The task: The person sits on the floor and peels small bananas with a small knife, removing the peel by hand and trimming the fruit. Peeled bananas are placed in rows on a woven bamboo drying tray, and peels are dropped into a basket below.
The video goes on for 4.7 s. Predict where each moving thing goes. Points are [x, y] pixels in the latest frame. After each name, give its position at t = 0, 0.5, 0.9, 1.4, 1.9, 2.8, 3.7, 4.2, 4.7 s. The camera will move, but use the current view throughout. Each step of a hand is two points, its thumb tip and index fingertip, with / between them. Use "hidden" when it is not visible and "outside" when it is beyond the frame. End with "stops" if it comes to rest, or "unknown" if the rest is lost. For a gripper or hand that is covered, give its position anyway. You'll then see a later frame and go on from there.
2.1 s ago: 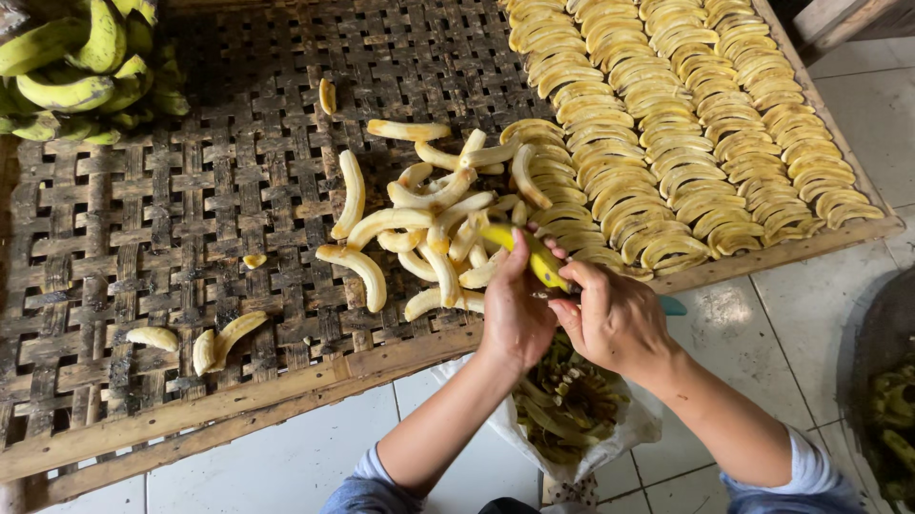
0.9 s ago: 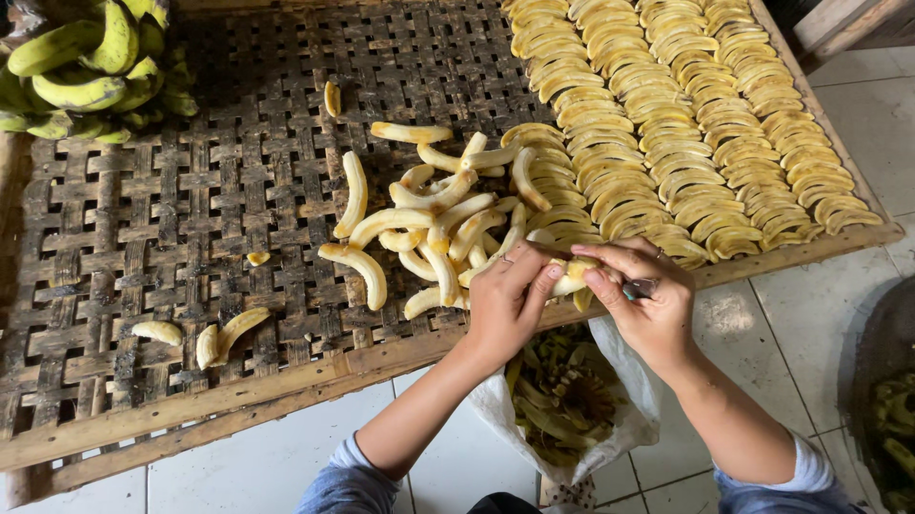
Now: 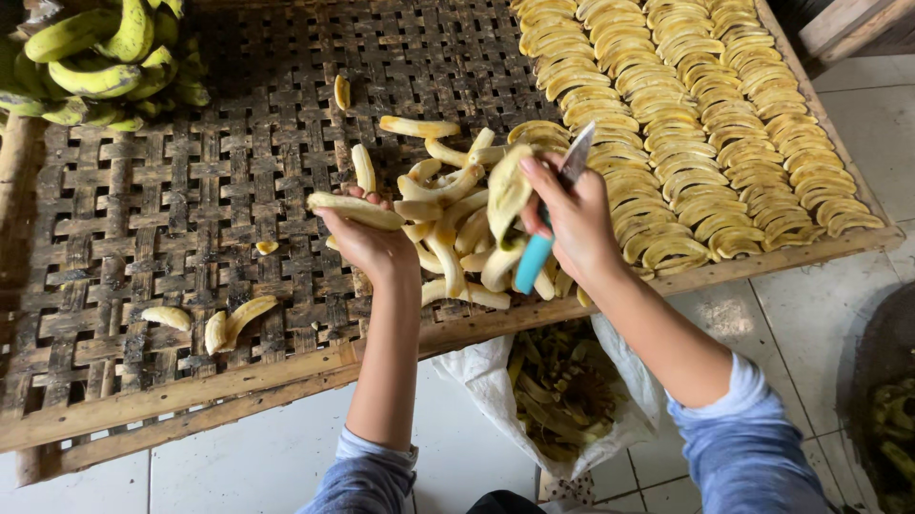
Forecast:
knife with turquoise handle: [555, 208] [654, 284] [635, 309] [622, 326] [630, 402] hidden hidden hidden hidden
small curved banana: [357, 210] [470, 274] stops
green banana peel: [509, 193] [595, 282] hidden hidden hidden hidden hidden hidden hidden
white sack of peels: [560, 393] [560, 393] [568, 387] [550, 385] [520, 403] [505, 402] [506, 366] stops
left hand: [321, 209]/[349, 195] [560, 329]/[572, 303] [522, 390]/[547, 368] [445, 382]/[460, 365] [392, 405]/[409, 387] [90, 439]/[64, 420] [296, 341]/[288, 339] [367, 342]/[357, 343] [352, 276]/[342, 281]
right hand: [528, 165]/[521, 187] [614, 260]/[612, 242] [601, 343]/[616, 333] [592, 320]/[597, 315] [598, 372]/[596, 378] [582, 360]/[590, 362] [564, 339]/[568, 334] [571, 314]/[571, 307] [557, 301]/[557, 296]

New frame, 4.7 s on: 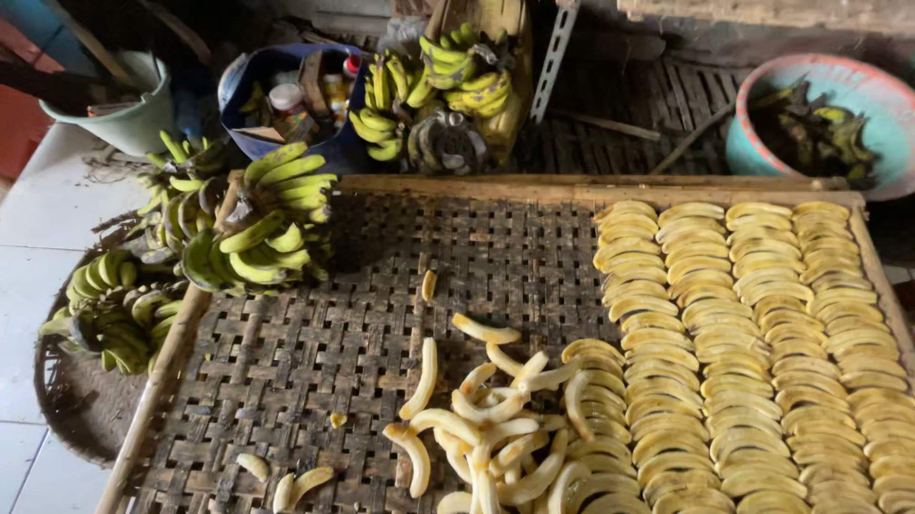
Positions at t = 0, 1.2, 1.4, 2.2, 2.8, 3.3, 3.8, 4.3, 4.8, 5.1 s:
left hand: [392, 441]/[383, 440] outside outside outside [171, 499]/[213, 477] [144, 478]/[180, 457] [149, 508]/[173, 501] outside [248, 475]/[248, 491] [278, 451]/[286, 446]
right hand: outside/[580, 503] outside outside outside outside outside outside outside outside [281, 502]/[283, 463]

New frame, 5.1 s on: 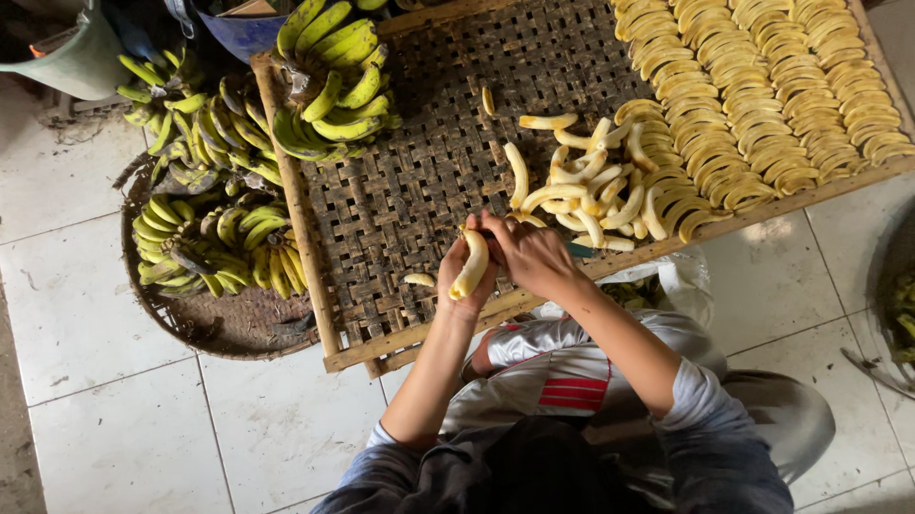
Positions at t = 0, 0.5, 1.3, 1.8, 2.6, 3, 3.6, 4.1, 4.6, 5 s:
knife with turquoise handle: [565, 247] [598, 218] hidden hidden [568, 306] hidden hidden hidden [597, 268] [587, 247]
peeled banana: [535, 228] [535, 228] [535, 228] [535, 228] [529, 244] [530, 262] [530, 283] [528, 287] [515, 281] [507, 269]
left hand: [462, 230]/[473, 219] [486, 234]/[482, 213] [550, 241]/[553, 240] [549, 244]/[554, 242] [489, 203]/[503, 199] [483, 213]/[503, 208] [482, 230]/[503, 225] [464, 226]/[504, 223] [495, 219]/[503, 235] [486, 224]/[506, 213]
right hand: [496, 244]/[490, 216] [560, 189]/[558, 160] [554, 241]/[573, 241] [546, 248]/[576, 227] [573, 315]/[572, 281] [561, 318]/[560, 284] [545, 291]/[542, 257] [540, 282]/[531, 251] [532, 270]/[526, 238] [532, 240]/[521, 214]

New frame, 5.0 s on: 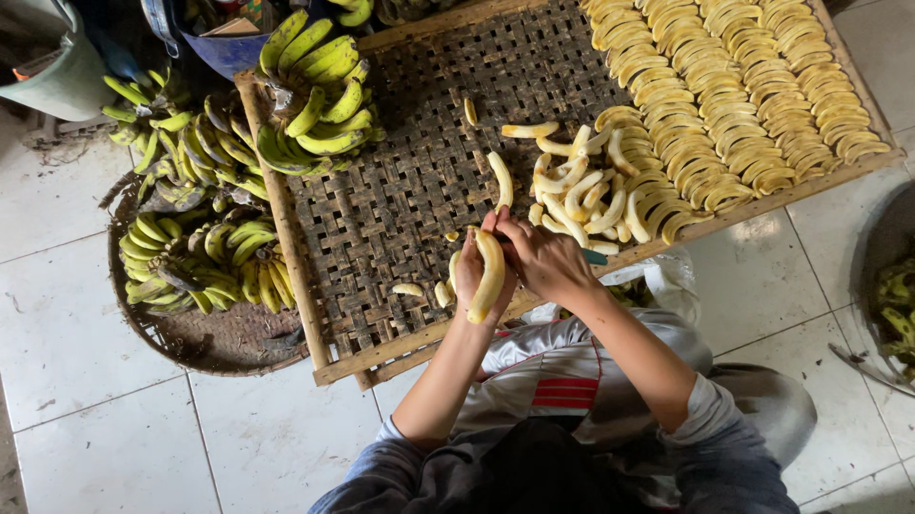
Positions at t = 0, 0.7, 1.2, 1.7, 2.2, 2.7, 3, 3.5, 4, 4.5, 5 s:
knife with turquoise handle: [569, 250] [552, 244] [540, 284] [531, 298] [516, 292] [539, 283] [552, 278] [572, 269] [512, 213] [520, 211] [523, 240]
peeled banana: [490, 274] [450, 253] [446, 266] [446, 266] [446, 266] [446, 266] [446, 266] [446, 266] hidden hidden hidden
peeled banana: hidden [535, 219] [485, 248] [483, 244] [477, 249] [480, 259] [486, 269] [489, 273] [456, 262] [433, 241] [437, 249]
peeled banana: [503, 180] [503, 180] [503, 180] [503, 180] [503, 180] [503, 180] [503, 180] [503, 180] [502, 174] [503, 180] [498, 222]
left hand: [470, 231]/[490, 219] [466, 230]/[443, 207] [435, 216]/[464, 195] [438, 221]/[449, 206] [433, 219]/[444, 214] [437, 222]/[447, 219] [443, 226]/[457, 228] [471, 233]/[480, 229] [437, 232]/[445, 219] [455, 208]/[451, 196] [479, 190]/[483, 169]
right hand: [515, 244]/[504, 219] [518, 232]/[523, 209] [512, 268]/[500, 251] [530, 304]/[524, 269] [515, 296]/[510, 267] [506, 286]/[501, 253] [503, 278]/[494, 244] [506, 264]/[491, 230] [483, 195]/[501, 180] [484, 192]/[498, 205] [504, 244]/[518, 242]

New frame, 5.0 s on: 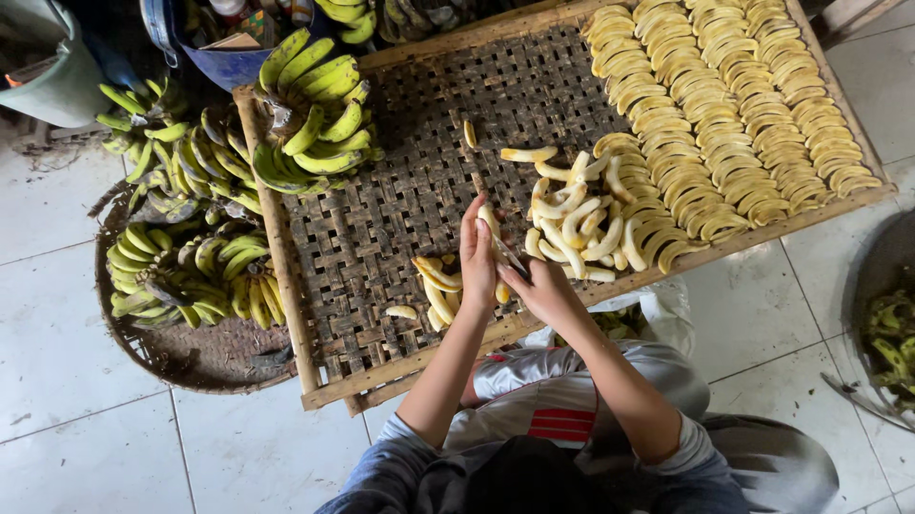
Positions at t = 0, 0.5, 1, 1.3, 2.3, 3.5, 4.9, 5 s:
knife with turquoise handle: [519, 268] [521, 319] [518, 319] [530, 307] [557, 280] [557, 295] hidden hidden
peeled banana: [495, 250] [473, 260] [476, 271] [483, 278] [484, 295] [458, 251] stops
peeled banana: hidden hidden hidden hidden hidden [501, 260] [471, 273] [468, 275]
left hand: [476, 217]/[480, 195] [435, 230]/[444, 212] [441, 236]/[451, 217] [447, 241]/[462, 223] [476, 267]/[492, 260] [493, 228]/[503, 227] [432, 239]/[445, 232] [433, 239]/[446, 232]
right hand: [500, 272]/[514, 270] [523, 328]/[517, 294] [514, 324]/[511, 293] [512, 315]/[506, 281] [519, 265]/[518, 236] [524, 299]/[540, 266] [507, 307]/[502, 280] [504, 307]/[500, 280]

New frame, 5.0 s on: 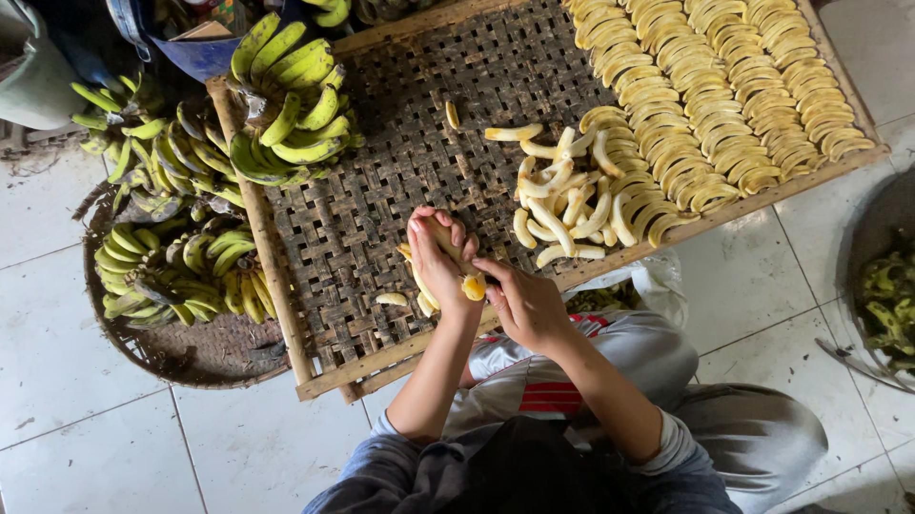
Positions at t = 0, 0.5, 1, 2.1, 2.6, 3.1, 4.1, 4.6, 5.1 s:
knife with turquoise handle: hidden hidden [544, 255] [521, 240] [491, 257] [491, 262] hidden hidden hidden
peeled banana: [452, 258] [463, 265] [471, 266] [434, 246] [434, 246] [434, 246] [434, 246] [434, 246] hidden
peeled banana: hidden hidden hidden [470, 236] [436, 218] [441, 225] [466, 251] [476, 260] [448, 260]
left hand: [414, 224]/[427, 216] [425, 224]/[446, 219] [450, 231]/[471, 214] [433, 201]/[437, 180] [394, 194]/[399, 174] [402, 196]/[410, 180] [441, 218]/[455, 211] [454, 224]/[468, 216] [437, 226]/[458, 218]
right hand: [489, 289]/[484, 262] [486, 272]/[476, 245] [484, 243]/[478, 219] [502, 237]/[502, 230] [487, 260]/[478, 236] [486, 264]/[478, 240] [485, 259]/[477, 237] [484, 254]/[477, 231] [535, 245]/[539, 228]

